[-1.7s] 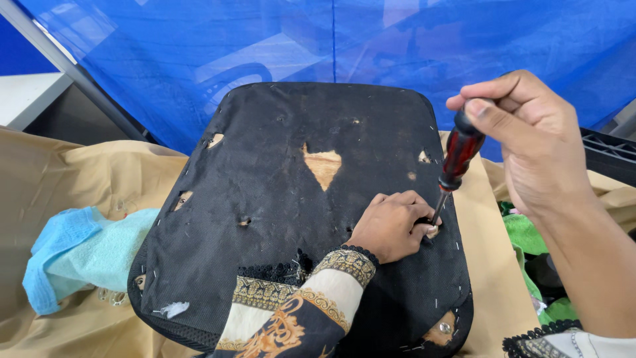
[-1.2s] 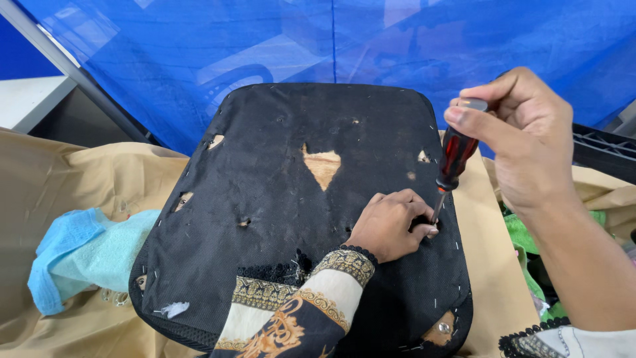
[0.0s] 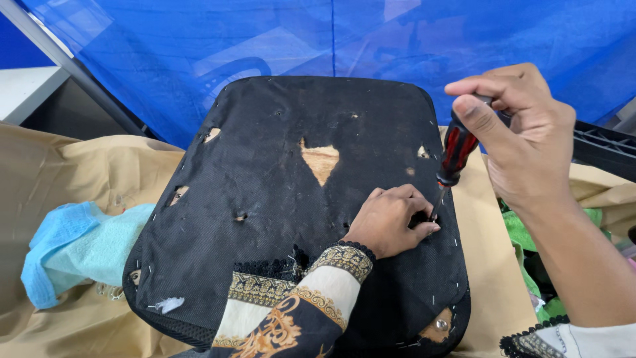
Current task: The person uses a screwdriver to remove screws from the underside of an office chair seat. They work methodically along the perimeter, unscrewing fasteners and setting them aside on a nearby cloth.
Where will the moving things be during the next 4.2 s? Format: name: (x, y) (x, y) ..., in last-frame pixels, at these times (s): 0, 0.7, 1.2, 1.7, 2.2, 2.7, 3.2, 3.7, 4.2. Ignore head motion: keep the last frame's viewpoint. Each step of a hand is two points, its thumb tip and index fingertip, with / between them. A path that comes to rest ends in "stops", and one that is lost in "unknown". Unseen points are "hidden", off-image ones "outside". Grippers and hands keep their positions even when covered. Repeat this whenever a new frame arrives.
right hand: (464, 99)/(456, 92) (457, 106)/(448, 86) (449, 101)/(446, 89) (478, 92)/(448, 99) (480, 96)/(450, 97) (503, 94)/(463, 85) (498, 89)/(460, 87) (496, 94)/(473, 85) (476, 102)/(470, 80)

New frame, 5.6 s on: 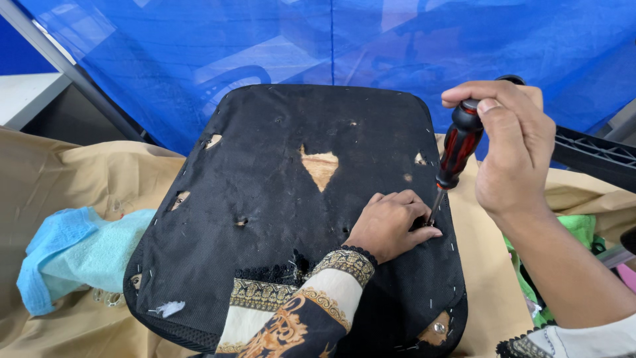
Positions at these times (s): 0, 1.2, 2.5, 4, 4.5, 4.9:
red and black screwdriver: (456, 153) (456, 154) (458, 154) (454, 154) (441, 156) (450, 155)
right hand: (487, 102)/(447, 102) (484, 104)/(456, 100) (471, 102)/(467, 101) (479, 101)/(461, 94) (450, 103)/(434, 98) (461, 99)/(448, 100)

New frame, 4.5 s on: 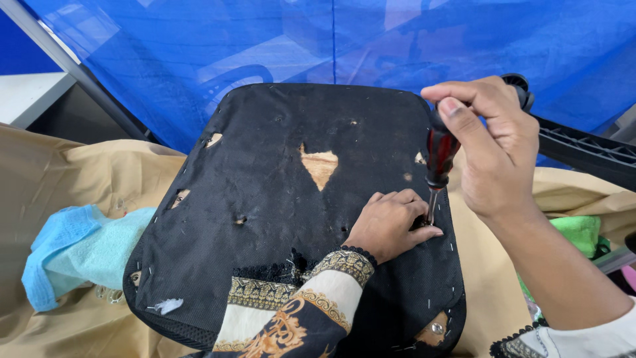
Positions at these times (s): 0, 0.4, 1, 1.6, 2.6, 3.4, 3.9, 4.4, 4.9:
right hand: (449, 102)/(433, 96) (461, 97)/(448, 98) (438, 109)/(428, 107) (422, 118)/(421, 106) (448, 105)/(426, 106) (435, 107)/(435, 93) (449, 98)/(453, 88) (445, 95)/(458, 99) (442, 97)/(439, 96)

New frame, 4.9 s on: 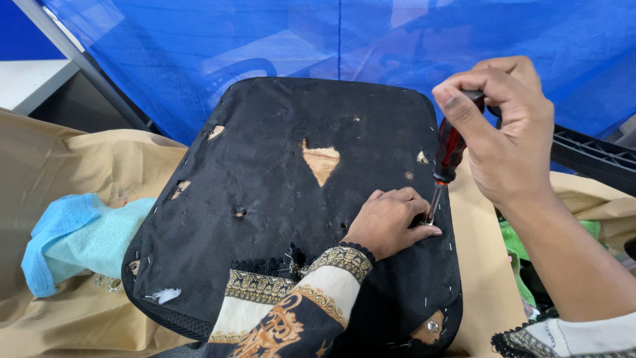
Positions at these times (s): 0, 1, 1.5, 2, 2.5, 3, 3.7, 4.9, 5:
right hand: (443, 92)/(441, 91) (492, 85)/(460, 90) (476, 94)/(452, 90) (466, 95)/(440, 93) (459, 99)/(434, 92) (472, 98)/(446, 92) (454, 98)/(455, 88) (449, 87)/(452, 86) (453, 87)/(455, 86)

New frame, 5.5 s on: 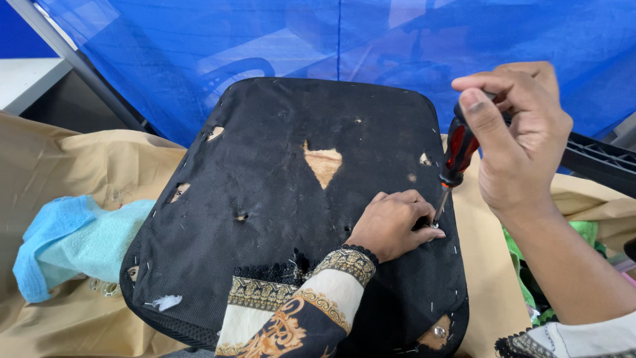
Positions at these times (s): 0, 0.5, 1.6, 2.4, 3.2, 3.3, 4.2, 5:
right hand: (470, 95)/(461, 89) (487, 89)/(465, 91) (493, 99)/(464, 88) (454, 99)/(455, 86) (476, 96)/(461, 88) (457, 100)/(456, 89) (489, 87)/(465, 87) (479, 99)/(463, 82)

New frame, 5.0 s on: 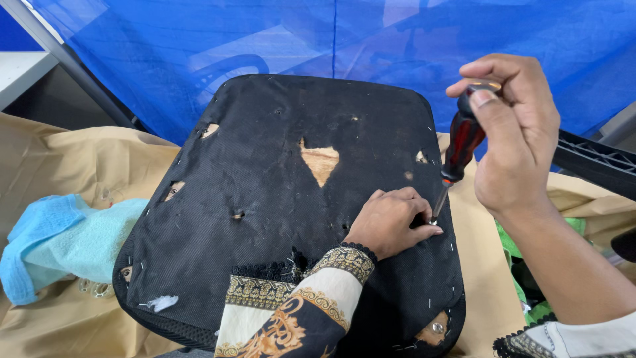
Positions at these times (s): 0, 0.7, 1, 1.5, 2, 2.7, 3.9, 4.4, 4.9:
right hand: (483, 96)/(468, 79) (494, 97)/(473, 80) (462, 91)/(461, 79) (453, 90)/(452, 81) (459, 89)/(461, 75) (501, 92)/(470, 83) (477, 86)/(473, 84) (468, 89)/(470, 78) (469, 94)/(469, 84)

